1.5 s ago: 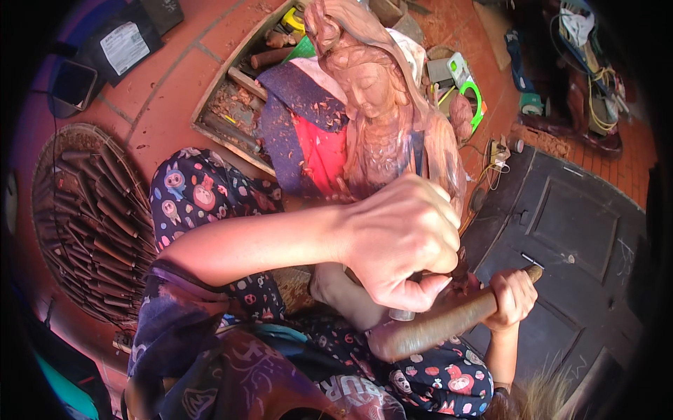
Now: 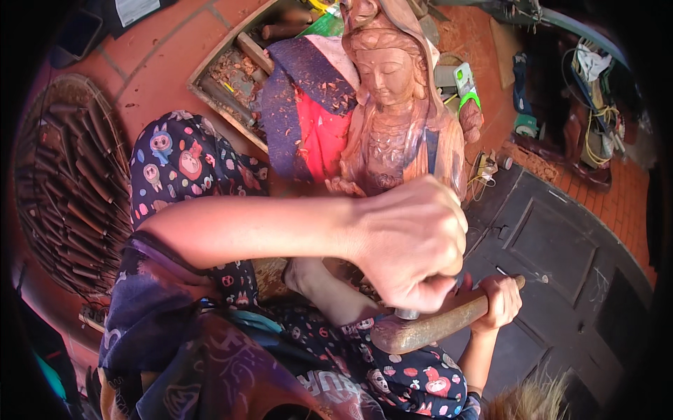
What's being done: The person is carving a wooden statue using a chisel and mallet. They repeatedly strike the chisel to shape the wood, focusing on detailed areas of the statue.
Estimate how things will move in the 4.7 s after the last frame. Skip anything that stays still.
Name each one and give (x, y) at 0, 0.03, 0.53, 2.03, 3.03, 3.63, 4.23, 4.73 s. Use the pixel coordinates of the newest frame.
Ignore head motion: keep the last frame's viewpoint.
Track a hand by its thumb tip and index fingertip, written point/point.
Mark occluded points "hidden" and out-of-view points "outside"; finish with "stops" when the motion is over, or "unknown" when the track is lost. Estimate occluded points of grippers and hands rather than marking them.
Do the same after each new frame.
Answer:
wooden club mallet: (447, 320) (447, 320) (449, 327) (399, 286) (387, 294) (424, 335) (427, 342) (420, 337)
wide chisel with metal-capped handle: (431, 168) (430, 166) (421, 179) (100, 224) hidden hidden hidden hidden
left hand: (432, 286)/(417, 264) (431, 284)/(416, 263) (426, 289)/(412, 274) (89, 188)/(86, 198) (66, 239)/(63, 235) (99, 186)/(93, 154) (409, 345)/(399, 311) (402, 333)/(395, 307)
right hand: (468, 281)/(485, 291) (469, 280)/(485, 290) (470, 284)/(485, 286) (420, 281)/(428, 269) (404, 295)/(409, 285) (434, 319)/(448, 306) (436, 318)/(442, 316) (424, 308)/(436, 312)

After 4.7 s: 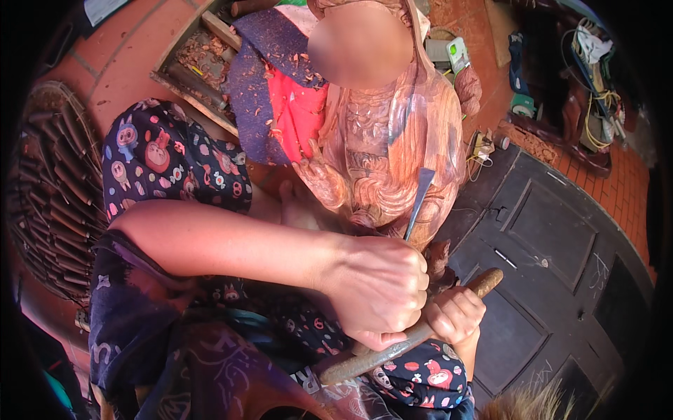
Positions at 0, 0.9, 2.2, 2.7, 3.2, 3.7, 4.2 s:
wooden club mallet: (414, 336) (433, 337) (445, 325) (445, 322) (450, 325) (450, 321) (451, 330)
flared chisel with wooden handle: (410, 231) (416, 220) (413, 207) (413, 199) (416, 196) (421, 188) (421, 199)
left hand: (393, 335)/(386, 307) (409, 327)/(400, 303) (406, 315)/(398, 293) (410, 306)/(401, 284) (413, 301)/(405, 280) (420, 296)/(408, 275) (423, 310)/(409, 285)
right hand: (419, 304)/(431, 309) (444, 302)/(457, 310) (459, 284)/(476, 303) (457, 279)/(474, 298) (460, 277)/(479, 295) (465, 275)/(481, 291) (459, 282)/(481, 300)

